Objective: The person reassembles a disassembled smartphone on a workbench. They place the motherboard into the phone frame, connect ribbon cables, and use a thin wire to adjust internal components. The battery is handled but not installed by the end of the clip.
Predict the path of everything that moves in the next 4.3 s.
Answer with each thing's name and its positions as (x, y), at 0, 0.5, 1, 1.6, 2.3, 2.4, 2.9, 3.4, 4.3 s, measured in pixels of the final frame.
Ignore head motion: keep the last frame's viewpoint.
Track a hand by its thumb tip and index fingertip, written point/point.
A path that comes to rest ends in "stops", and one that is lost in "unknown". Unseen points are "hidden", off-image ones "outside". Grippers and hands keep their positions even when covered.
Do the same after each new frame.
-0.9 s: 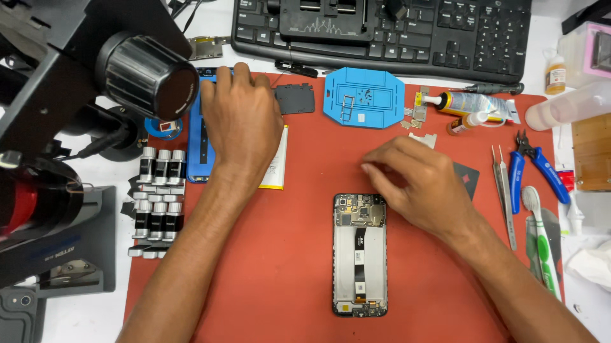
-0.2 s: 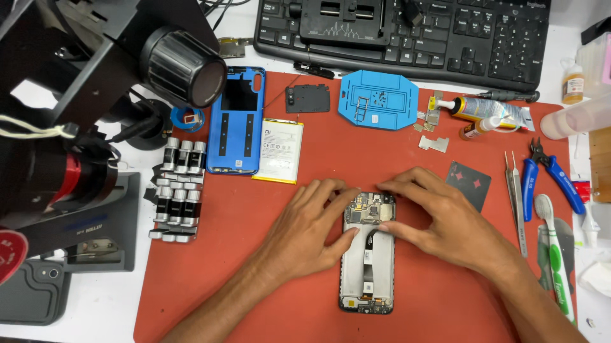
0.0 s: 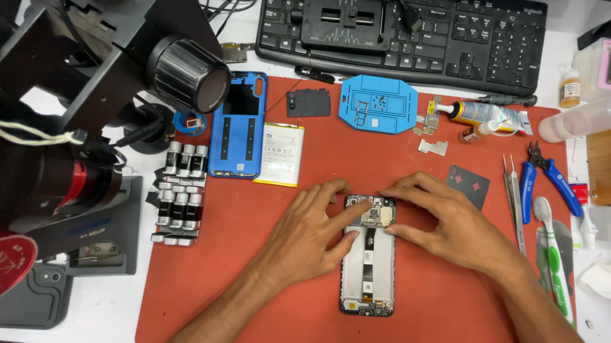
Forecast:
silver phone battery with yellow edges: (280, 154) (280, 154) (280, 154) (275, 155) (307, 168) (310, 170) (326, 158) (323, 173) (326, 167)
black ribbon cable with white labels: (368, 263) (368, 263) (368, 263) (368, 263) (368, 263) (368, 263) (368, 263) (368, 265) (375, 308)
left hand: (354, 232)/(368, 201) (351, 224)/(355, 211) (262, 184)/(259, 184) (233, 190)/(254, 159) (315, 213)/(295, 130) (308, 201)/(300, 129) (330, 208)/(326, 129) (294, 210)/(349, 155) (301, 181)/(348, 150)
right hand: (388, 230)/(380, 195) (382, 229)/(378, 197) (315, 193)/(312, 150) (292, 194)/(288, 110) (312, 204)/(323, 148) (317, 205)/(328, 152) (380, 221)/(377, 206) (374, 235)/(373, 221) (389, 312)/(396, 310)

